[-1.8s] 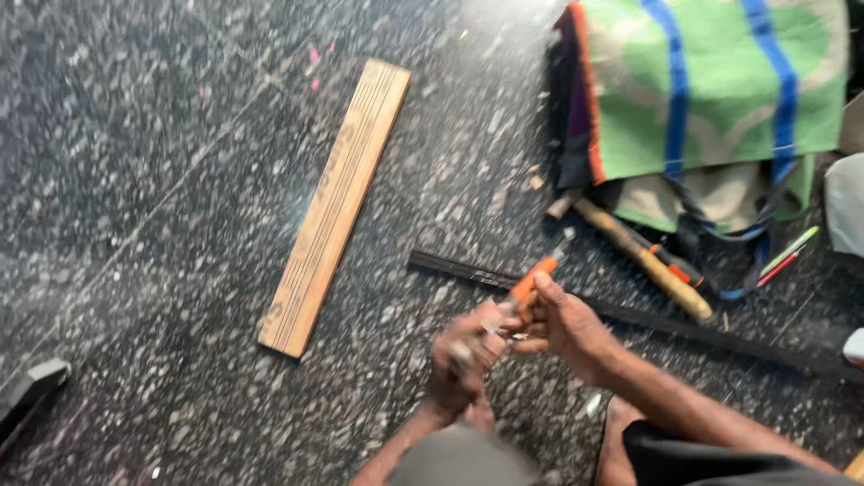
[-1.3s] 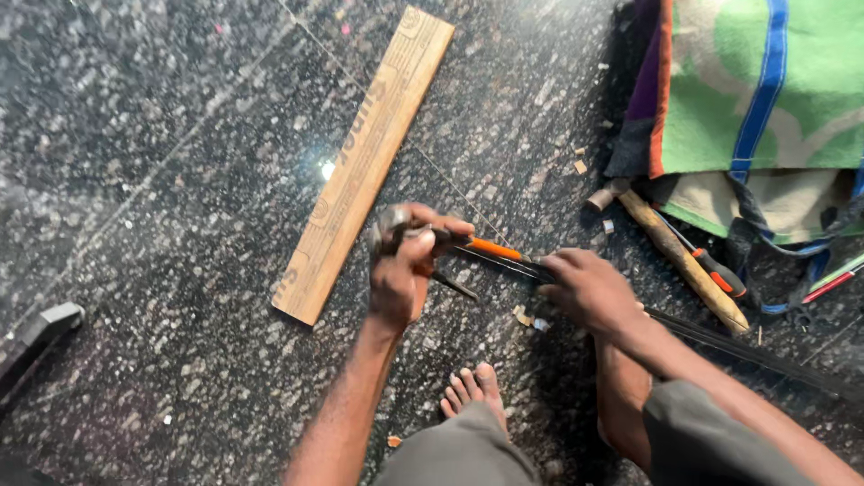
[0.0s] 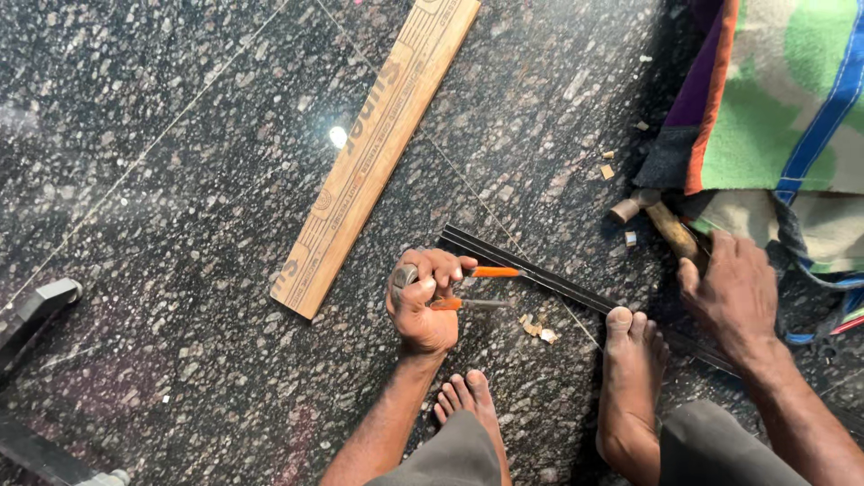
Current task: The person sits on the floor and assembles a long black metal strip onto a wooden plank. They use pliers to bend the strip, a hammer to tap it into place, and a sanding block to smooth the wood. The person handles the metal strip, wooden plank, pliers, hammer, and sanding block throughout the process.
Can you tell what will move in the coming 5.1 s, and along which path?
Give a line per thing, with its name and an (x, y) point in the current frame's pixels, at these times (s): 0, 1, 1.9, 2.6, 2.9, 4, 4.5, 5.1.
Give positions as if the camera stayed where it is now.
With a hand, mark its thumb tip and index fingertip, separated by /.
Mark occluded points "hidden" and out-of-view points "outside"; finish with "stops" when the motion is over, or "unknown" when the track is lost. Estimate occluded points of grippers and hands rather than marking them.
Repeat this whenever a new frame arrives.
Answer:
orange-handled pincer pliers: (445, 283) (447, 282) (467, 319) (490, 327) (493, 324) (479, 319) (482, 327) (476, 327)
wooden-handled hammer: (675, 235) (653, 284) (617, 355) (606, 325) (600, 305) (592, 267) (589, 265) (631, 271)
left hand: (427, 285)/(427, 284) (483, 266)/(451, 260) (492, 318)/(484, 310) (512, 322)/(508, 310) (511, 322)/(507, 313) (506, 313)/(495, 310) (508, 321)/(497, 318) (502, 318)/(491, 317)
right hand: (684, 262)/(715, 231) (640, 297)/(647, 283) (593, 374)/(574, 340) (569, 345)/(539, 309) (579, 309)/(582, 273) (562, 262)/(548, 228) (553, 269)/(545, 227) (599, 266)/(595, 233)

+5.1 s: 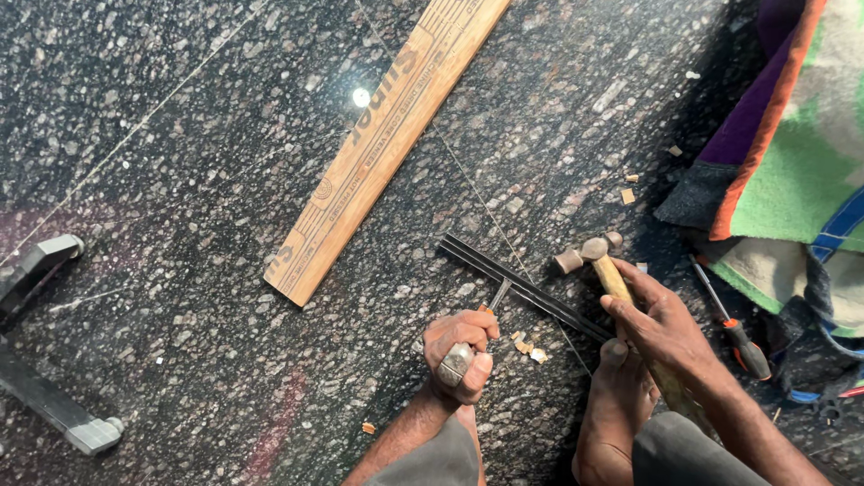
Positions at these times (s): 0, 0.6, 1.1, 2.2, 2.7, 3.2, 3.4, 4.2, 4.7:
orange-handled pincer pliers: (460, 356) (459, 359) (467, 346) (517, 338) (432, 319) (417, 307) stops
wooden-handled hammer: (635, 313) (627, 336) (649, 309) (644, 296) (644, 296) (644, 296) (644, 296) (633, 280) (623, 368)
orange and black screwdriver: (732, 324) (732, 324) (732, 324) (732, 324) (722, 319) (617, 346) (532, 365) (408, 393) (486, 355)
left hand: (488, 352)/(478, 345) (486, 356)/(485, 344) (491, 335)/(493, 330) (496, 325)/(518, 312) (403, 268)/(418, 287) (524, 346)/(529, 337) (583, 410)/(587, 401) (497, 355)/(478, 334) (506, 347)/(507, 337)
right hand: (602, 301)/(605, 262) (607, 334)/(603, 281) (618, 292)/(613, 249) (579, 397)/(526, 365) (698, 314)/(715, 300) (632, 334)/(628, 335) (561, 319)/(551, 335) (649, 309)/(648, 267) (573, 385)/(527, 350)

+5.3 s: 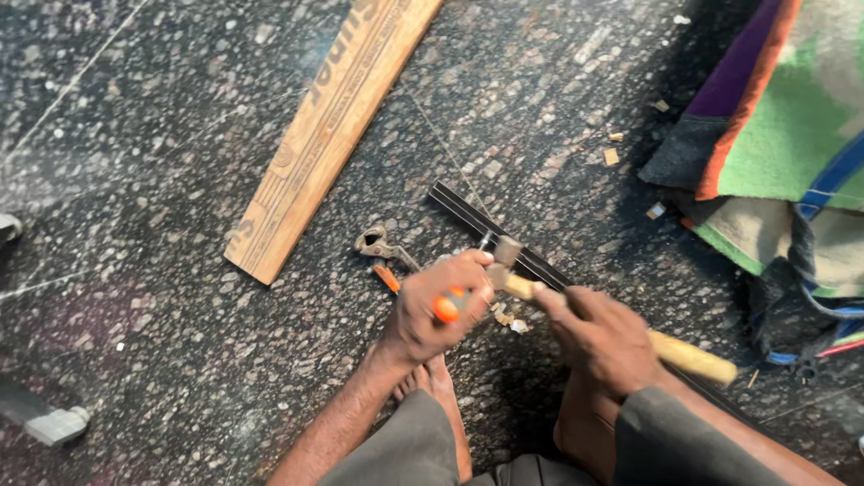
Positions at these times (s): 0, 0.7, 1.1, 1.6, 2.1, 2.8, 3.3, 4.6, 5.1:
wooden-handled hammer: (594, 321) (675, 251) stops
orange and black screwdriver: (459, 290) (330, 247) (322, 243) stops
long black metal strip: (553, 281) (557, 269) (548, 254) (546, 285) (535, 293) (516, 154) (466, 147) (408, 144) (408, 144)
green cloth tool bag: (783, 128) (783, 128) (783, 128) (783, 128) (783, 128) (783, 128) (783, 128) outside outside
left hand: (477, 290)/(472, 281) (367, 235)/(328, 220) (439, 192)/(446, 210) (326, 170)/(331, 168) (318, 169)/(332, 165) (207, 274)/(238, 259) (167, 315)/(203, 281) outside unknown
right hand: (565, 332)/(542, 295) (559, 293)/(564, 265) (521, 268)/(521, 229) (550, 304)/(549, 269) (538, 298)/(522, 304) (572, 134)/(559, 121) (527, 119)/(509, 81) outside outside

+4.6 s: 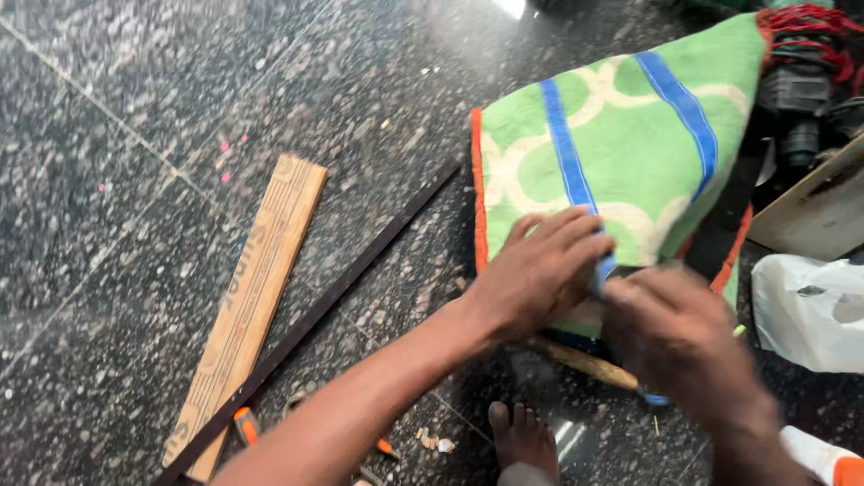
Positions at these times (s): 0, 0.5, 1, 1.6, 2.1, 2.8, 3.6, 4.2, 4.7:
long black metal strip: (317, 313) (317, 313) (317, 313) (317, 313) (317, 313) (317, 313) (219, 360) (238, 342) (243, 337)
printed wooden plank: (250, 311) (250, 311) (250, 311) (250, 311) (250, 311) (250, 311) (244, 284) (284, 292) (280, 283)
green cloth tool bag: (614, 169) (653, 182) (691, 174) (671, 173) (658, 180) (608, 193) stops
brown sanding block: hidden hidden hidden hidden (692, 319) (649, 313) (526, 309) (484, 253) (441, 212)
left hand: (586, 276)/(609, 228) (658, 92)/(645, 114) (706, 93)/(656, 152) (706, 70)/(661, 138) (721, 105)/(678, 156) (451, 356)/(453, 351) (250, 312)/(227, 286) (332, 285)/(305, 250) (376, 214)/(362, 191)
right hand: (622, 305)/(617, 287) (596, 213)/(587, 203) (768, 74)/(767, 62) (703, 97)/(689, 95) (707, 327)/(665, 304) (658, 355)/(615, 290) (545, 331)/(488, 303) (480, 276)/(482, 250) (456, 194)/(427, 197)

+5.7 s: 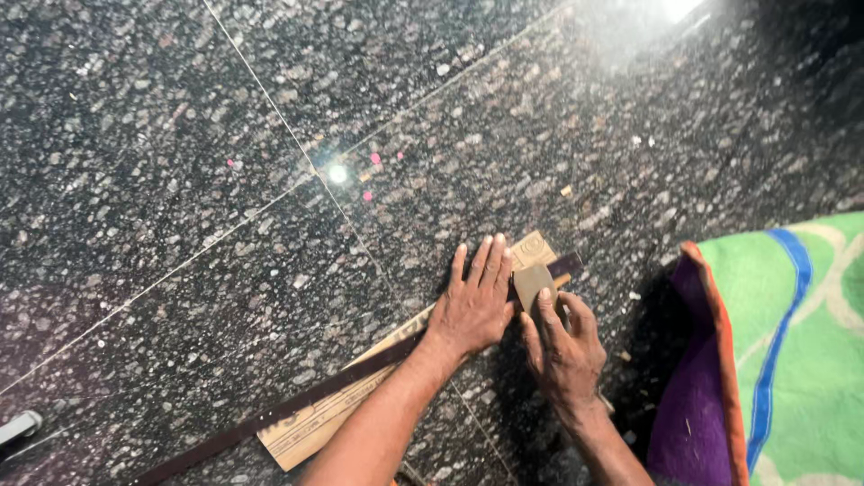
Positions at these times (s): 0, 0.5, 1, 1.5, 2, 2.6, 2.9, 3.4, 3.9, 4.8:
long black metal strip: (344, 379) (339, 381) (330, 371) (331, 376) (331, 375) (329, 384) (327, 384) (329, 383) (326, 390) (334, 382)
printed wooden plank: (412, 348) (409, 350) (409, 355) (405, 360) (410, 357) (407, 367) (407, 365) (406, 364) (407, 371) (408, 363)
brown sanding block: (537, 294) (538, 290) (560, 271) (548, 258) (542, 288) (544, 287) (541, 294) (543, 284) (556, 240) (576, 225)
left hand: (513, 307)/(504, 250) (515, 302)/(506, 248) (519, 289)/(509, 255) (517, 287)/(517, 257) (515, 286)/(510, 259) (514, 293)/(514, 257) (512, 292)/(513, 260) (514, 291)/(515, 260) (512, 291)/(509, 265) (519, 290)/(515, 259)
right hand: (528, 300)/(544, 272) (529, 292)/(546, 265) (549, 296)/(572, 269) (537, 282)/(557, 255) (535, 288)/(554, 262) (539, 293)/(559, 266) (537, 298)/(555, 273) (534, 296)/(551, 269) (536, 279)/(554, 259) (562, 260)/(587, 237)

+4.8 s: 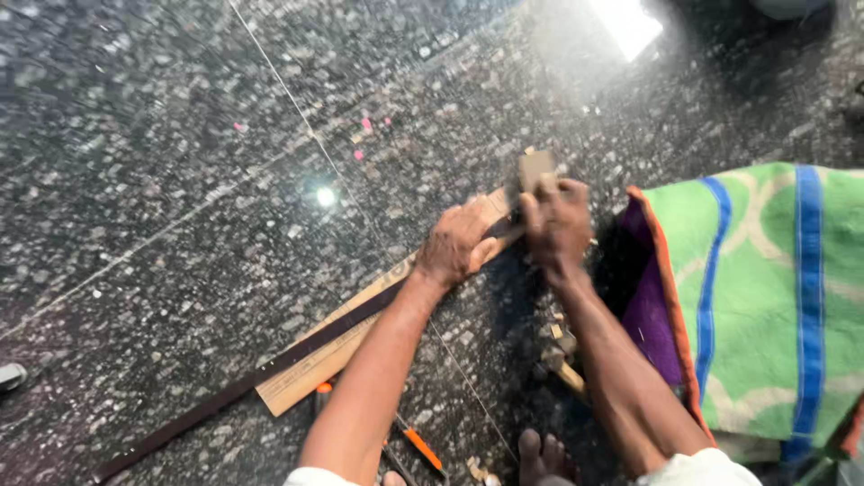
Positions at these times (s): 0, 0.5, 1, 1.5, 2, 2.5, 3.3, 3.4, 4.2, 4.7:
wooden-handled hammer: (567, 373) (567, 373) (567, 373) (567, 373) (567, 373) (567, 373) (571, 380) (563, 365) (503, 246) (506, 241)
long black metal strip: (320, 339) (312, 341) (315, 343) (311, 342) (315, 342) (320, 344) (314, 353) stops
brown sanding block: (537, 175) (517, 223) (516, 184) (513, 210) (521, 213) (531, 182) (598, 260) stops
left hand: (493, 246)/(488, 216) (492, 241)/(487, 213) (491, 243)/(488, 211) (494, 242)/(491, 202) (497, 241)/(490, 200) (497, 239)/(489, 194) (472, 250)/(475, 224) (473, 250)/(474, 222) (481, 243)/(480, 220) (479, 244)/(477, 219)
right hand: (527, 210)/(547, 187) (516, 242)/(535, 214) (508, 223)/(522, 205) (511, 219)/(526, 203) (516, 225)/(534, 203) (515, 216)/(531, 198) (558, 377)/(579, 345) (560, 370)/(570, 338) (518, 260)/(514, 228) (521, 259)/(518, 224)

